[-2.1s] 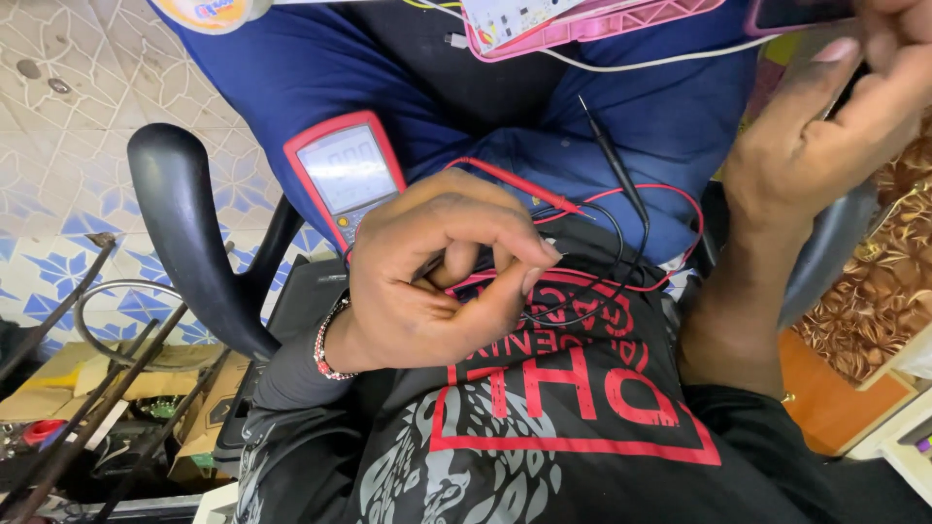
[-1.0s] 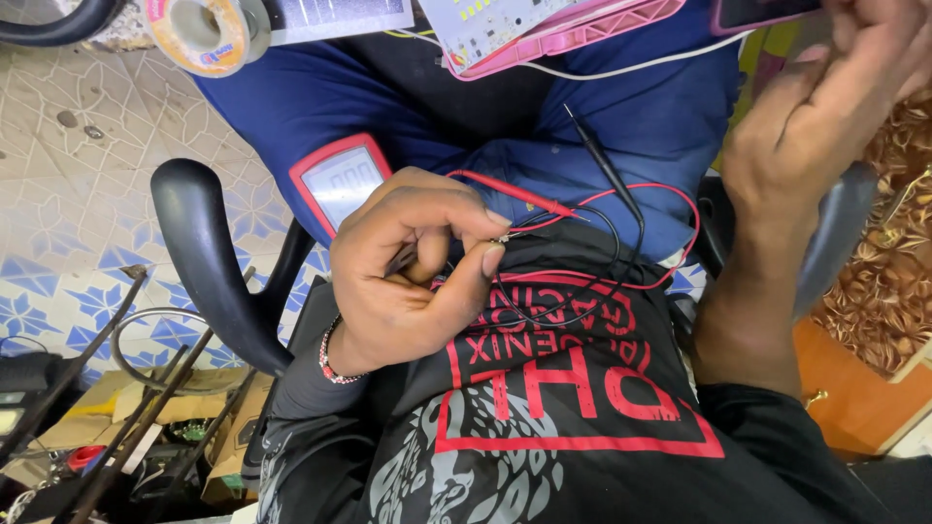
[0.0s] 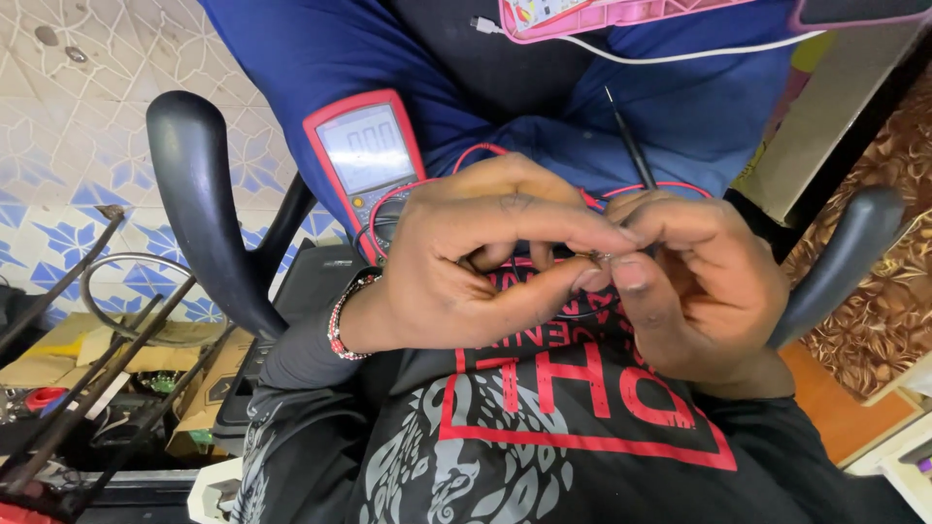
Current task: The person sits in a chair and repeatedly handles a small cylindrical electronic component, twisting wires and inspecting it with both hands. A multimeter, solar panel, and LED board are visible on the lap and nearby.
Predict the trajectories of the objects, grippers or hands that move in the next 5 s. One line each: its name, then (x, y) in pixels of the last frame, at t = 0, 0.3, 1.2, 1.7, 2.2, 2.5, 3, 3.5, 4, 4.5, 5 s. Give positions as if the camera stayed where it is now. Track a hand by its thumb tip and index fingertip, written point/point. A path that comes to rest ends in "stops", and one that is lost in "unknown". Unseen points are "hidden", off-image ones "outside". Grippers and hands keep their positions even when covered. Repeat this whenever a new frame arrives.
small metal electronic component: (603, 259) (612, 264) (618, 282) (619, 268) (610, 257) (619, 265) (625, 265) (623, 255) stops
left hand: (602, 260)/(623, 236) (597, 278)/(619, 240) (601, 301)/(619, 255) (613, 289)/(627, 247) (606, 314)/(619, 271) (618, 325)/(639, 280) (613, 325)/(643, 282) (612, 307)/(633, 269) (601, 315)/(623, 267) (605, 321)/(637, 280) (603, 309)/(630, 265)
right hand: (629, 266)/(623, 243) (640, 278)/(633, 252) (618, 307)/(652, 296) (639, 264)/(642, 250) (633, 242)/(605, 219) (639, 243)/(606, 226) (644, 240)/(611, 234) (644, 234)/(610, 226) (640, 237)/(617, 217) stops

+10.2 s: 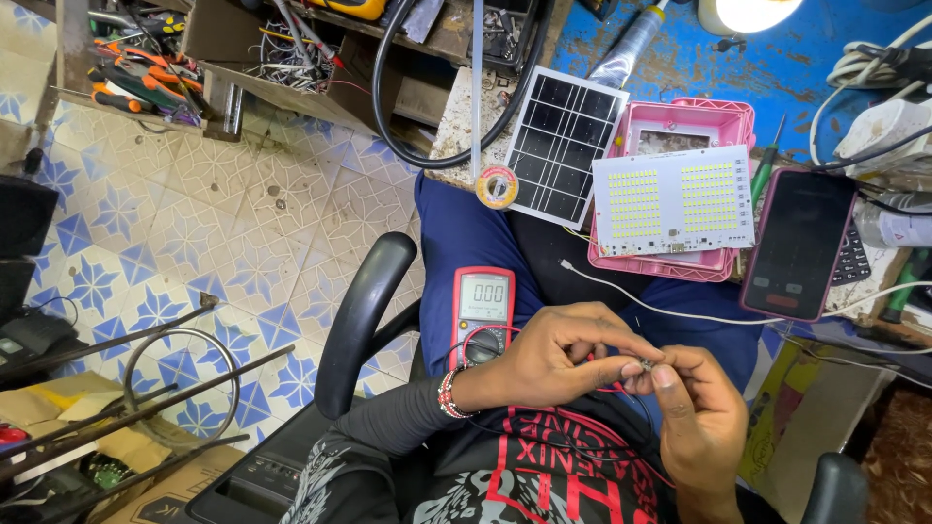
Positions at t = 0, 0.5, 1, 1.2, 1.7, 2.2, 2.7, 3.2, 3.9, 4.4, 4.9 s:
small metal electronic component: (647, 364) (648, 365) (647, 364) (647, 366) (647, 367) (649, 367) (648, 363) (662, 334) (702, 306) (703, 307) (703, 330)
left hand: (638, 369)/(655, 350) (640, 371)/(652, 352) (639, 371)/(650, 351) (639, 373)/(645, 354) (641, 375)/(654, 354) (640, 374)/(650, 355) (641, 372)/(648, 350) (661, 337)/(666, 323) (707, 313)/(705, 302) (714, 307)/(712, 300) (709, 337)/(710, 322)
right hand: (661, 369)/(647, 366) (664, 367)/(650, 373) (661, 365)/(649, 369) (660, 364)/(649, 366) (661, 366)/(649, 366) (661, 369)/(649, 368) (657, 367)/(645, 368) (671, 336)/(652, 342) (706, 313)/(685, 317) (702, 313)/(686, 314) (710, 334)/(693, 339)

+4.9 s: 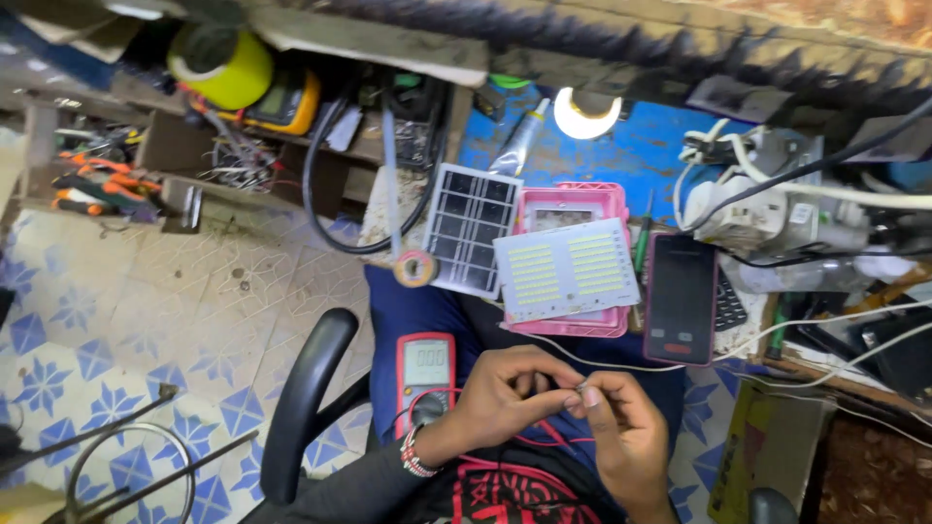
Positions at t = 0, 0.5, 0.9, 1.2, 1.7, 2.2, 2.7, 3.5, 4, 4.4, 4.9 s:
small metal electronic component: (580, 389) (528, 483) (534, 502) (555, 469) (553, 412) (552, 418) (562, 416) (558, 423) (551, 414) (547, 403) (562, 403)
left hand: (577, 396)/(578, 382) (495, 512)/(510, 482) outside/(513, 502) (526, 480)/(535, 459) (540, 410)/(542, 408) (538, 400)/(543, 408) (548, 415)/(547, 401) (555, 426)/(538, 425) (542, 410)/(536, 421) (541, 405)/(535, 414) (549, 403)/(553, 419)
right hand: (589, 390)/(580, 396) (549, 472)/(556, 466) (563, 494)/(557, 495) (570, 472)/(585, 467) (551, 425)/(568, 408) (548, 434)/(569, 416) (573, 424)/(581, 418) (557, 420)/(564, 428) (560, 426)/(568, 415) (556, 413)/(560, 411) (557, 410)/(567, 409)

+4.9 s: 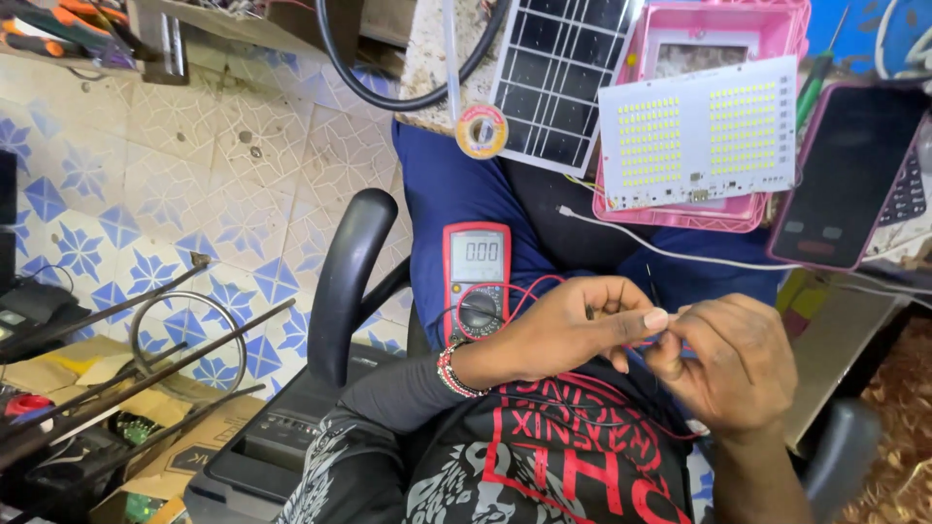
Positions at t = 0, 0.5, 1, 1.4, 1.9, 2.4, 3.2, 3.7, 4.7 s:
small metal electronic component: (671, 319) (661, 310) (657, 322) (674, 324) (681, 347) (690, 342) (682, 348) (689, 347) (690, 307)
left hand: (660, 319)/(653, 333) (651, 310)/(650, 319) (651, 330)/(644, 332) (663, 329)/(661, 327) (666, 351)/(674, 335) (674, 349)/(676, 324) (667, 338)/(676, 325) (645, 296)/(671, 286) (580, 134)/(601, 22)
right hand: (666, 327)/(675, 325) (663, 321)/(672, 316) (656, 337)/(672, 324) (680, 334)/(688, 323) (688, 355)/(690, 343) (685, 350)/(698, 343) (681, 355)/(702, 358) (694, 348)/(695, 342) (696, 309)/(689, 309)

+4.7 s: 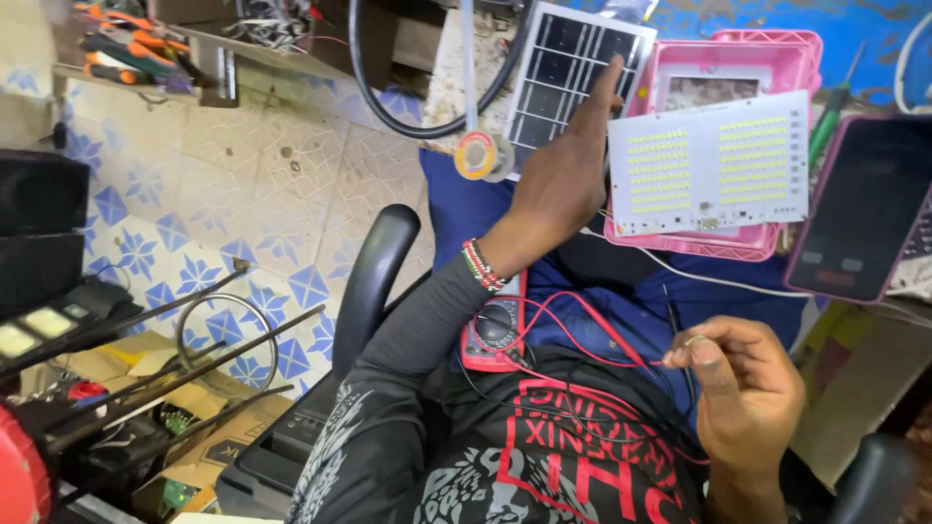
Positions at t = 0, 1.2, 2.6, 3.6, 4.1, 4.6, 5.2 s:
small metal electronic component: (695, 339) (675, 338) (711, 367) (698, 370) (693, 368) (689, 359) (690, 355)
white LED board: (709, 163) (697, 154) (679, 205) stops
left hand: (594, 167)/(612, 66) (549, 181)/(579, 129) (670, 342)/(697, 335) (682, 377)/(690, 352) (681, 371)/(687, 350) (674, 355)/(682, 342) (683, 357)/(682, 352)
right hand: (700, 342)/(695, 341) (684, 343)/(682, 337) (722, 368)/(717, 368) (705, 378)/(705, 374) (701, 375)/(694, 373) (692, 362)/(702, 361) (692, 363)/(699, 364)

